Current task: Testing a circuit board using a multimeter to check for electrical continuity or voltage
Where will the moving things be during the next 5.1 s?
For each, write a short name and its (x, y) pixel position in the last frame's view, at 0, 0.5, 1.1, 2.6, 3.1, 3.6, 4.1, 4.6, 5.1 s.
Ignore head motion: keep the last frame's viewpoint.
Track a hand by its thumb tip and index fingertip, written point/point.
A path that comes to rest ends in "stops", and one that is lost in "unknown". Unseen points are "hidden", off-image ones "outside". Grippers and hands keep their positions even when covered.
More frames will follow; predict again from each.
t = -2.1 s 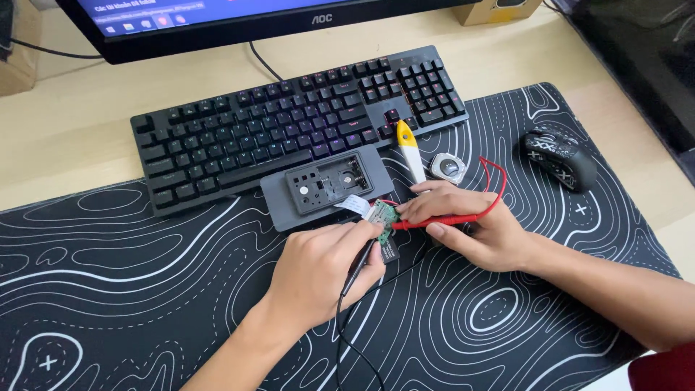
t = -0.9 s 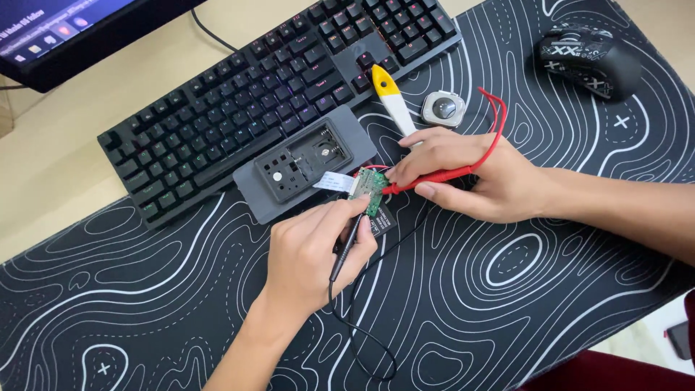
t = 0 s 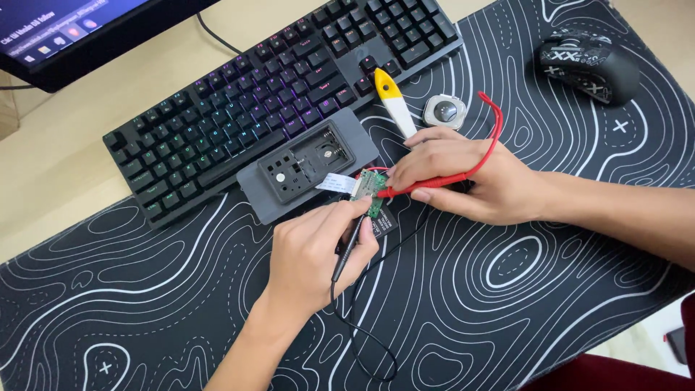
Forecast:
left hand: (365, 220)/(369, 207) (365, 219)/(368, 208) (365, 219)/(367, 209) (364, 218)/(367, 208) (365, 219)/(368, 208) (365, 218)/(366, 208) (363, 218)/(366, 207) (364, 216)/(364, 213) (364, 218)/(360, 218)

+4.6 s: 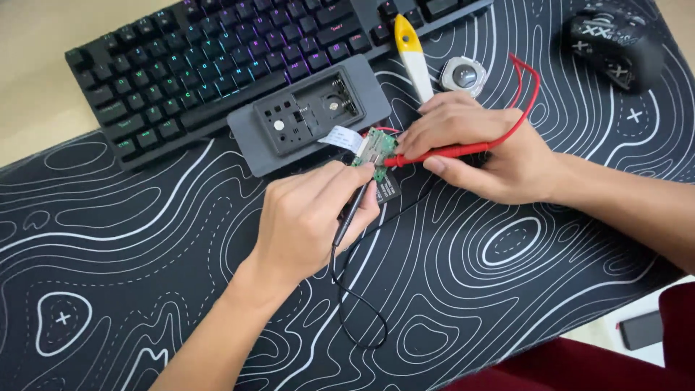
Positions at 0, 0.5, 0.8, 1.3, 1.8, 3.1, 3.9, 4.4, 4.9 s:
red multimeter probe: (439, 153) (441, 147) (427, 150) (421, 148) (425, 150) (439, 143) (439, 132) (439, 147) (437, 149)
black multimeter probe: (350, 214) (347, 211) (347, 216) (345, 218) (344, 215) (341, 211) (343, 200) stops
left hand: (368, 178)/(369, 174) (368, 180)/(364, 179) (366, 180)/(363, 184) (364, 185)/(358, 195) (364, 186)/(358, 196) (358, 181)/(361, 180) (357, 171)/(363, 167) stops
right hand: (425, 167)/(406, 156) (426, 158)/(410, 147) (414, 161)/(397, 148) (407, 160)/(390, 147) (413, 161)/(395, 150) (425, 149)/(406, 143) (426, 136)/(409, 134) (423, 156)/(405, 149) (422, 157)/(404, 149)

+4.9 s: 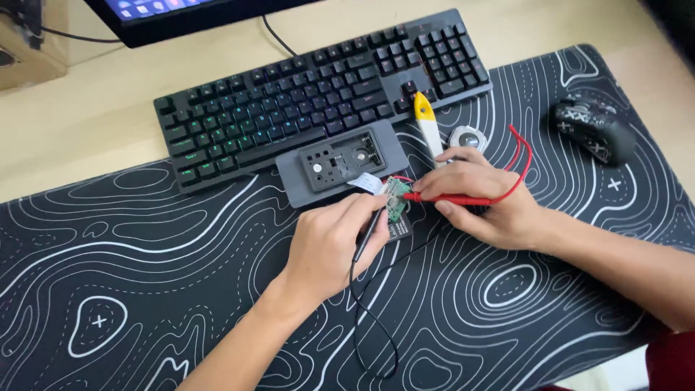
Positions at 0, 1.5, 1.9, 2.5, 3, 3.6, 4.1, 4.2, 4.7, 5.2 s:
red multimeter probe: (447, 199) (450, 194) (449, 196) (446, 194) (446, 192) (446, 189) (445, 190) (446, 188) (446, 189) (529, 133)
right hand: (434, 204)/(420, 197) (438, 203)/(423, 192) (433, 200)/(422, 192) (430, 195)/(421, 192) (430, 197)/(421, 191) (432, 193)/(418, 187) (432, 195)/(419, 189) (433, 193)/(419, 188) (433, 192)/(420, 187) (513, 149)/(498, 164)

